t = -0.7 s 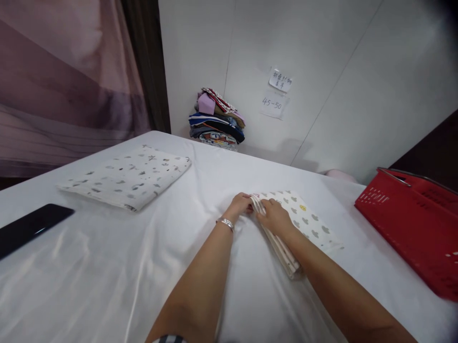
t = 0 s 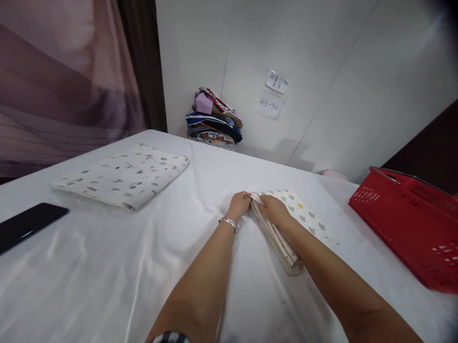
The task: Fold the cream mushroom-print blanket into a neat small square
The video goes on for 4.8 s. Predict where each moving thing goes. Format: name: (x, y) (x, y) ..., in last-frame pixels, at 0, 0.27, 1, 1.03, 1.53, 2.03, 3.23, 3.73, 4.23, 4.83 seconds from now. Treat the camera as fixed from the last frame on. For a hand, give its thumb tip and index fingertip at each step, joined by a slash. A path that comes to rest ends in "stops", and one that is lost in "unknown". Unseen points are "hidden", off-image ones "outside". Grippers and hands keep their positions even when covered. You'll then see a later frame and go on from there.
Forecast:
left hand: (250, 199)/(253, 198) (249, 198)/(253, 201) (250, 202)/(250, 207) stops
right hand: (261, 204)/(258, 200) (256, 197)/(255, 197) (255, 197)/(252, 200) (255, 197)/(252, 200) (259, 205)/(252, 203) (264, 207)/(258, 205) (266, 212)/(256, 203) (279, 231)/(267, 205) (287, 234)/(277, 209) (290, 230)/(278, 209)

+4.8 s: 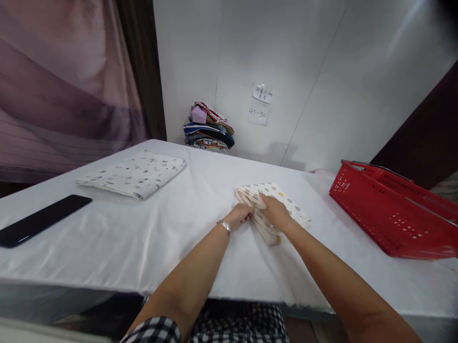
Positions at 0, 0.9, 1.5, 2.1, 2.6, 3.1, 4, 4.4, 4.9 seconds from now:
left hand: (254, 213)/(251, 213) (246, 204)/(248, 202) (241, 195)/(241, 192) (242, 193)/(243, 192) (243, 196)/(243, 197) (240, 195)/(239, 197) (241, 194)/(241, 194) (241, 192)/(242, 192) (239, 195)/(238, 195)

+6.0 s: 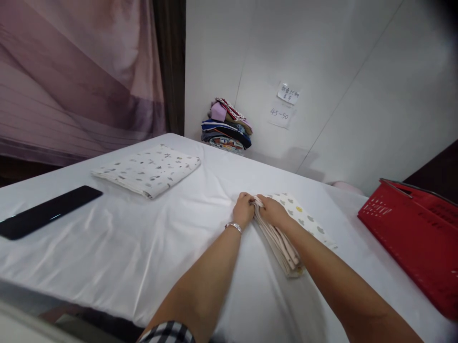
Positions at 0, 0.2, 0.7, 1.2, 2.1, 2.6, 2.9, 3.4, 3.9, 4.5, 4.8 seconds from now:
cream mushroom-print blanket: (292, 230) (293, 229) (292, 228) (291, 226) (285, 227) (286, 223) (290, 220) stops
left hand: (251, 205)/(255, 202) (251, 203)/(254, 201) (252, 200)/(251, 194) (250, 202)/(256, 196) (250, 200)/(255, 193) (247, 202)/(253, 196) (247, 203)/(253, 196) (247, 203)/(253, 196) (246, 203)/(253, 197) (250, 220)/(258, 215) (252, 223)/(257, 217)
right hand: (263, 207)/(258, 196) (266, 206)/(260, 197) (260, 214)/(260, 200) (274, 246)/(265, 222) (315, 230)/(319, 222) (300, 222)/(299, 213) (283, 241)/(276, 225) (287, 246)/(279, 230) (283, 252)/(280, 231) (314, 255)/(301, 239) (288, 244)/(285, 226)

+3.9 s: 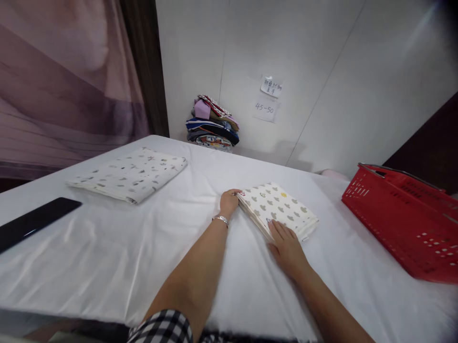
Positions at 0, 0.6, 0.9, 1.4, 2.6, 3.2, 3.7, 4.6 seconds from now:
left hand: (235, 199)/(242, 192) (240, 215)/(246, 210) (241, 218)/(246, 211) (242, 217)/(246, 212) (241, 212)/(247, 209) (240, 212)/(244, 207) (240, 213)/(245, 209) (241, 215)/(245, 211)
right hand: (272, 242)/(268, 222) (300, 241)/(289, 227) (276, 233)/(272, 217) (270, 229)/(265, 217) (249, 216)/(244, 215) stops

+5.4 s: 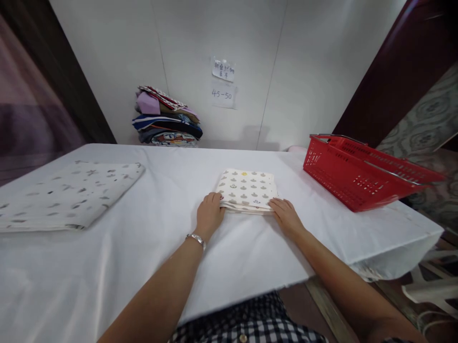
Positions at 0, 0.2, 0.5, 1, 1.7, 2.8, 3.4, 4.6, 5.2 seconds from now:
cream mushroom-print blanket: (246, 191) (247, 191) (247, 191) (247, 191) (247, 192) (244, 194) (242, 196) (232, 206) (233, 208)
left hand: (220, 207)/(223, 197) (220, 207)/(228, 200) (220, 207)/(229, 201) (221, 208)/(231, 200) (221, 207)/(230, 201) (209, 206)/(217, 197) (203, 204)/(211, 195) (231, 230)/(228, 230) (230, 232)/(228, 234)
right hand: (273, 211)/(266, 204) (279, 209)/(271, 203) (278, 211)/(271, 205) (271, 209)/(265, 205) (272, 210)/(263, 206) (261, 223)/(250, 212) (272, 182)/(268, 178) (256, 220)/(251, 222) (257, 228)/(251, 225)

